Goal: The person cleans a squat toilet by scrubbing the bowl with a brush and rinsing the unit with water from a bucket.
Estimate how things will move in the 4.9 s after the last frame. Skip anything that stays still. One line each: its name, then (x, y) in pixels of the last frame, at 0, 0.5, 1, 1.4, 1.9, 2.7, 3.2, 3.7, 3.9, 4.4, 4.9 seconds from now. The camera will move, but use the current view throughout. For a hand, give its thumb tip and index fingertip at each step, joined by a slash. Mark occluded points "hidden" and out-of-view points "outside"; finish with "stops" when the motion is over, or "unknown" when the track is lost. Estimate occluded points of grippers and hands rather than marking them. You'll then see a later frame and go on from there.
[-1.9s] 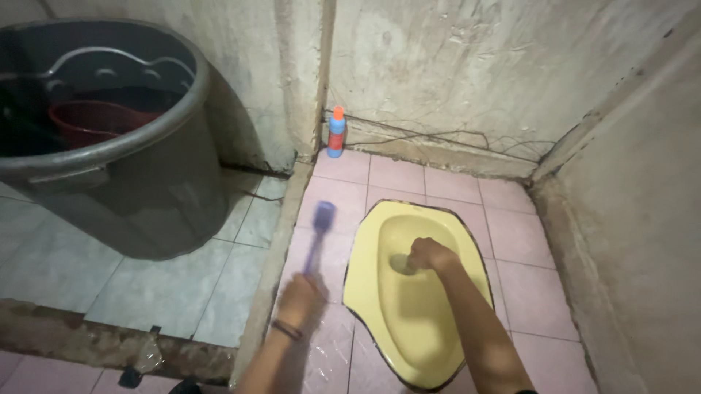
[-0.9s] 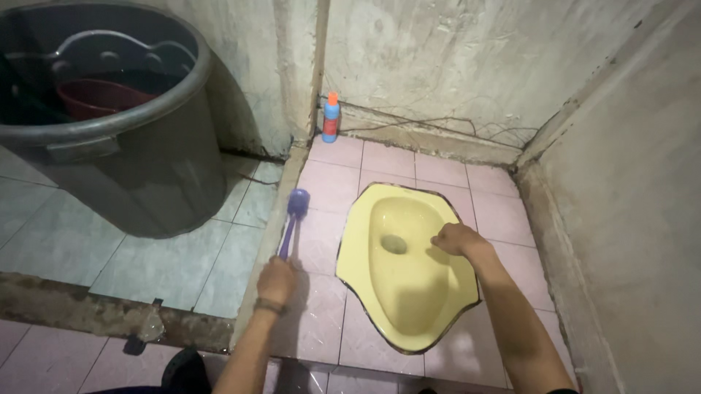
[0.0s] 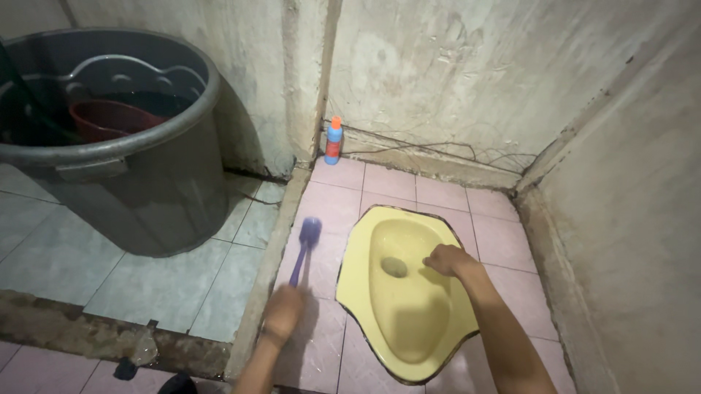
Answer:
purple long-handled scrub brush: (300, 262) (291, 236) (305, 256) (323, 256) (304, 232) (284, 252) (286, 211) (285, 199) (280, 224) (282, 197) (275, 244)
left hand: (305, 291)/(297, 303) (293, 259)/(288, 267) (303, 282)/(294, 292) (322, 283)/(311, 297) (302, 254)/(290, 257) (276, 289)/(269, 263) (285, 238)/(276, 225) (283, 218)/(276, 210) (280, 253)/(269, 239) (284, 212)/(274, 205) (272, 277)/(264, 262)
right hand: (426, 262)/(436, 265) (410, 254)/(419, 254) (402, 258)/(412, 260) (403, 259)/(413, 261) (405, 260)/(412, 261) (404, 260)/(410, 261) (405, 261)/(408, 260) (401, 262)/(405, 263) (400, 265)/(405, 266) (391, 264)/(395, 267) (385, 256)/(395, 266)

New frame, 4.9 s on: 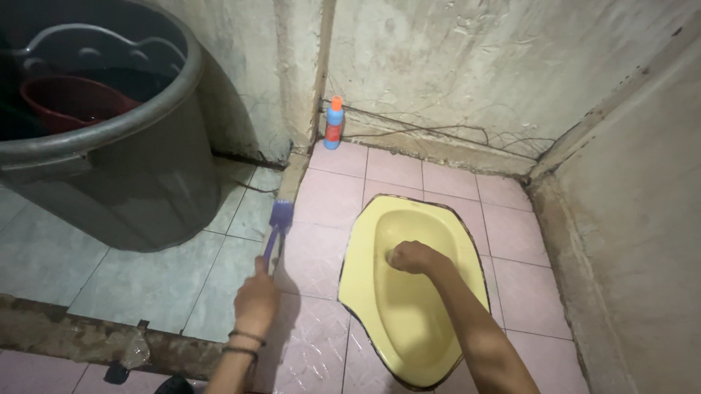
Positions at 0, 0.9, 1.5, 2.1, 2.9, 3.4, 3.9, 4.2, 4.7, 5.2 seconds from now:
purple long-handled scrub brush: (271, 244) (275, 232) (277, 231) (280, 203) (268, 226) (261, 262) (258, 284) (257, 279) (260, 290) (257, 291)
left hand: (268, 281)/(259, 264) (274, 269)/(265, 249) (274, 268)/(262, 250) (282, 227)/(273, 216) (267, 259)/(253, 241) (264, 311)/(246, 284) (260, 326)/(247, 307) (257, 325)/(242, 299) (260, 335)/(249, 313) (264, 339)/(242, 314)
right hand: (392, 257)/(402, 267) (391, 259)/(401, 267) (395, 257)/(410, 266) (401, 262)/(409, 266) (408, 260)/(411, 259) (408, 257)/(415, 256) (421, 261)/(429, 260) (421, 275)/(430, 275) (387, 315)/(397, 315) (274, 341)/(266, 319)

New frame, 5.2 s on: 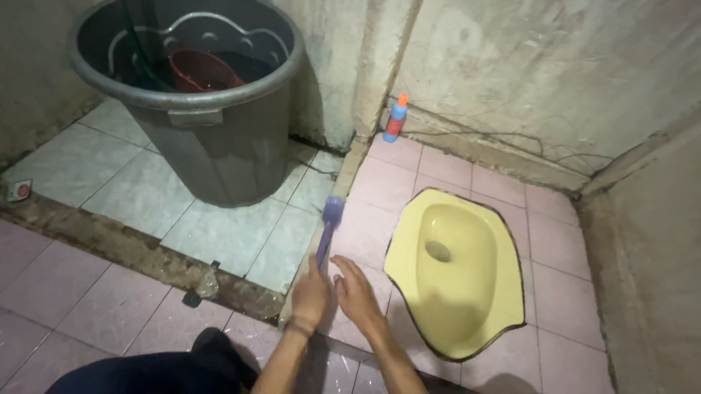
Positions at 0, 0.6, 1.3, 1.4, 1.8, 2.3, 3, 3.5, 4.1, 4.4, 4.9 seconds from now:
purple long-handled scrub brush: (325, 239) (327, 259) (330, 276) (329, 275) (327, 277) (328, 272) (312, 306) (320, 292) (352, 288) (380, 267) (382, 254)
left hand: (326, 278)/(311, 255) (331, 303)/(313, 281) (330, 320)/(316, 300) (331, 321)/(318, 305) (331, 323)/(314, 301) (333, 309)/(316, 289) (309, 369)/(298, 339) (324, 346)/(309, 317) (352, 336)/(336, 311) (383, 304)/(368, 285) (378, 291)/(369, 270)
right hand: (339, 275)/(335, 257) (342, 293)/(336, 277) (336, 303)/(332, 297) (334, 304)/(331, 300) (332, 298)/(329, 291) (333, 298)/(331, 291) (315, 323)/(311, 316) (329, 314)/(323, 311) (351, 307)/(348, 313) (382, 304)/(381, 308) (415, 308)/(408, 312)

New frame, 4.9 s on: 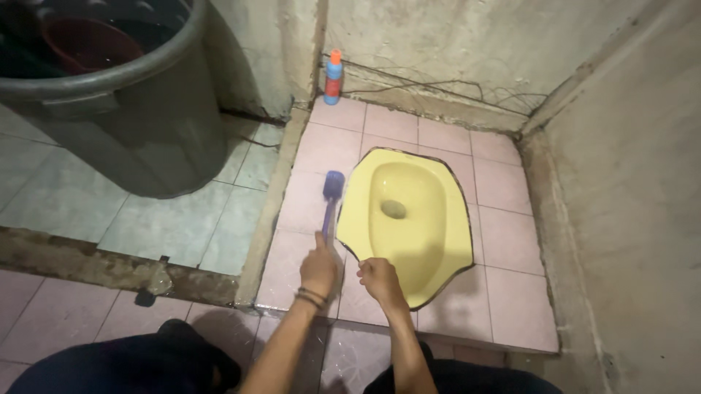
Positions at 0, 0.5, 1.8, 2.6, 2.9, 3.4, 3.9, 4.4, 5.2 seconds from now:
purple long-handled scrub brush: (328, 217) (321, 236) (302, 249) (323, 306) (350, 297) (369, 292) (363, 269) (367, 272) (367, 278)
left hand: (328, 253)/(317, 235) (320, 277)/(311, 257) (298, 299)/(288, 272) (313, 375)/(301, 335) (356, 368)/(340, 335) (354, 309)/(356, 307) (378, 253)/(375, 257) (391, 252)/(392, 253) (399, 262)/(401, 266)
right hand: (365, 263)/(361, 267) (357, 272)/(358, 284) (353, 274)/(355, 288) (347, 293)/(354, 301) (344, 319)/(351, 328) (376, 306)/(382, 301) (387, 286)/(392, 284) (390, 287)/(392, 286) (393, 303)/(391, 300)

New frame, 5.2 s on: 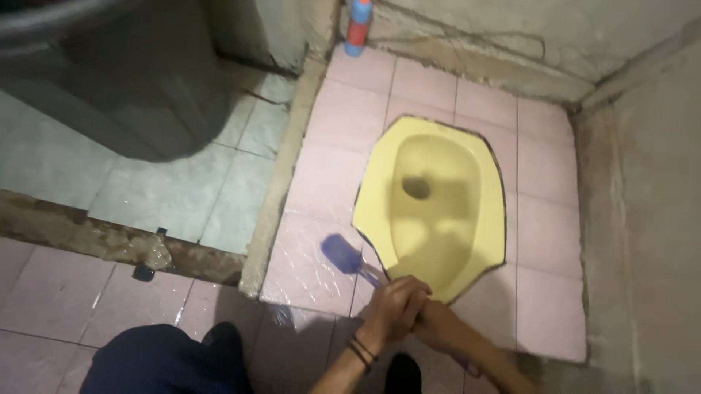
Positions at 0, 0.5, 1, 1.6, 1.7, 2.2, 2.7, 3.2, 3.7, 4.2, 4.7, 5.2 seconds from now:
purple long-handled scrub brush: (379, 283) (376, 311) (367, 313) (369, 323) (367, 319) (370, 318) (364, 335) (370, 331) (361, 322) (354, 318) (352, 316) (336, 335)
left hand: (423, 291)/(424, 293) (424, 321)/(421, 327) (407, 332)/(409, 328) (391, 351)/(398, 348) (394, 363)/(399, 354) (395, 375)/(395, 368) (390, 382)/(395, 369) (401, 369)/(401, 361) (395, 364)/(399, 364) (370, 358)/(374, 356) (369, 362)/(374, 355) (362, 360)/(368, 354)
right hand: (406, 318)/(404, 312) (413, 348)/(406, 340) (400, 345)/(402, 335) (397, 359)/(401, 354) (392, 361)/(397, 355) (396, 350)/(400, 350) (398, 363)/(396, 357) (403, 366)/(406, 361) (391, 360)/(393, 363) (379, 364)/(381, 361) (376, 353)/(380, 355) (370, 373)/(373, 368)

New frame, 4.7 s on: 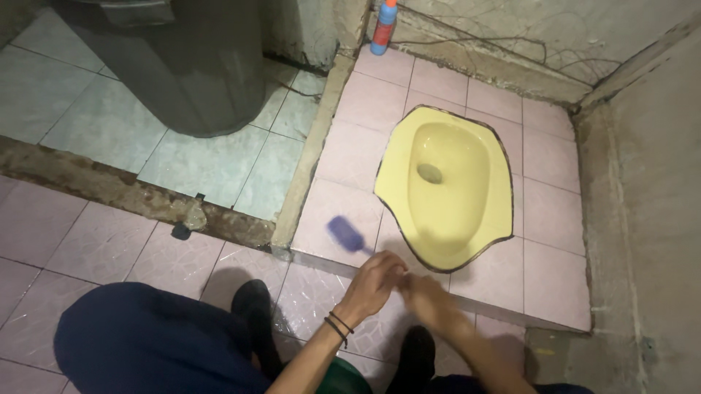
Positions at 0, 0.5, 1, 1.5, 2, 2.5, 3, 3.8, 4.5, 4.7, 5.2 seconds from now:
purple long-handled scrub brush: (377, 258) (363, 271) (368, 269) (380, 259) (372, 263) (374, 266) (370, 260) (375, 268) (357, 261) (356, 252) (345, 264)
left hand: (399, 270)/(403, 268) (394, 267)/(398, 267) (395, 261)/(398, 266) (393, 260)/(397, 265) (390, 256)/(397, 264) (390, 256)/(397, 264) (388, 255)/(395, 262) (383, 256)/(390, 262) (372, 246)/(380, 254) (369, 247)/(377, 255) (357, 243)/(368, 249)
right hand: (399, 289)/(401, 293) (394, 302)/(396, 301) (389, 293)/(393, 297) (400, 298)/(395, 290) (395, 293)/(399, 293) (393, 287)/(394, 288) (392, 282)/(390, 281) (392, 285)/(400, 291) (376, 281)/(378, 284) (376, 277)/(380, 281) (364, 280)/(369, 279)

